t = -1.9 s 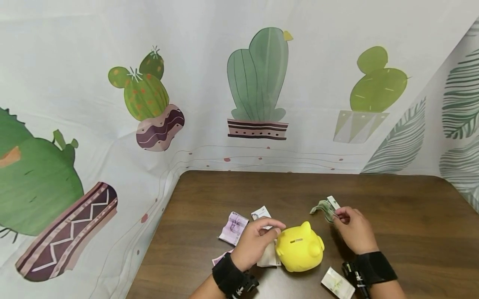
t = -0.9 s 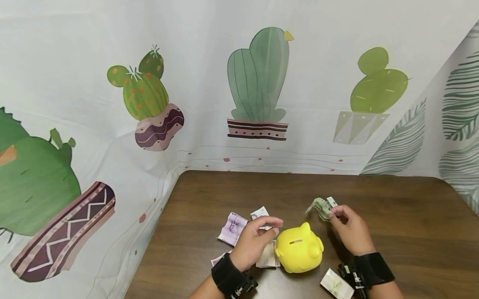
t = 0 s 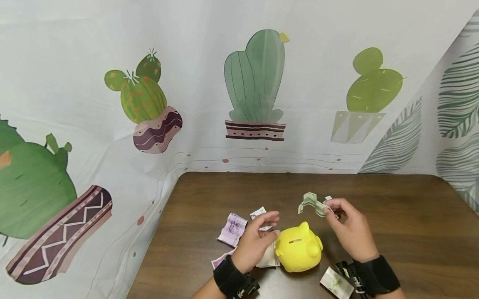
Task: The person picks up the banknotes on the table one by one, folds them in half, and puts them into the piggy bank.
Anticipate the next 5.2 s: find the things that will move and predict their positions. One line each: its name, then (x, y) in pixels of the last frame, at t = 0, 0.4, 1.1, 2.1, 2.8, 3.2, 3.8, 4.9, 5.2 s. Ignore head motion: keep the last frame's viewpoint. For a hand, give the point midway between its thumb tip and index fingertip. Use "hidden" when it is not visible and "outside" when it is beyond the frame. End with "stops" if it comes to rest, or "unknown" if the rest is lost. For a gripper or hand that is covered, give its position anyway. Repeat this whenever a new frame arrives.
green banknote: (313, 203) (304, 201) (288, 211) (280, 229) (282, 235) (281, 234) (283, 228) (280, 223) (278, 222)
left hand: (276, 221) (275, 219) (270, 212) (273, 220) (274, 222) (272, 218) (276, 222) stops
right hand: (321, 208) (313, 206) (297, 214) (284, 220) (281, 224) (284, 225) (287, 221) (282, 218) (279, 220)

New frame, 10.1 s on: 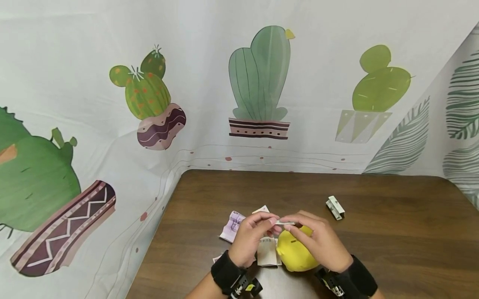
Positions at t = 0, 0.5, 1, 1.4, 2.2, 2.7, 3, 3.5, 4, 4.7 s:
green banknote: (284, 223) (296, 223) (305, 231) (305, 234) (299, 236) (300, 236) (299, 237) (299, 237) (300, 237) (295, 238)
left hand: (274, 219) (277, 221) (280, 226) (282, 228) (283, 230) stops
right hand: (280, 224) (293, 224) (299, 231) (298, 233) (294, 235) (297, 236) (298, 236) (298, 237) (297, 237) (292, 234)

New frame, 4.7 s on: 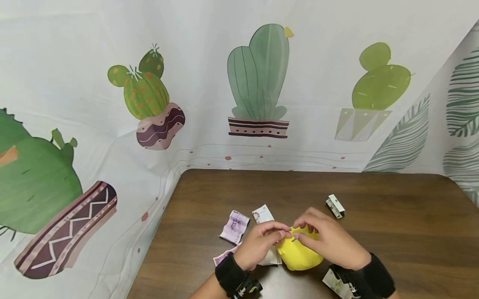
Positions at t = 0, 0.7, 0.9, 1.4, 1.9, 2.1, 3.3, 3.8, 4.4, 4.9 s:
yellow piggy bank: (301, 248) (301, 248) (301, 248) (301, 248) (301, 248) (301, 248) (301, 248) (301, 248) (301, 245) (299, 237)
left hand: (285, 231) (284, 231) (284, 231) (285, 231) (285, 232) (285, 232) (286, 233) (275, 221) (242, 200) (234, 206)

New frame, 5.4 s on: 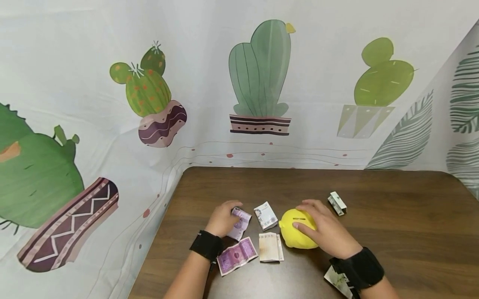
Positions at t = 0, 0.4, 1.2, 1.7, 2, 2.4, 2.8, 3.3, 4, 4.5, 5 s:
light purple 5 banknote: (239, 224) (239, 226) (239, 221) (250, 210) (256, 213) (269, 219) (275, 225) (276, 229) (277, 224) (278, 224) (280, 221)
left hand: (237, 212) (237, 215) (236, 212) (246, 203) (253, 205) (265, 212) (272, 219) (272, 215) (274, 215) (274, 217) (273, 220)
right hand: (292, 216) (292, 209) (293, 208) (293, 206) (288, 210) (282, 215) (281, 221) (278, 227) (281, 224) (282, 223) (286, 219)

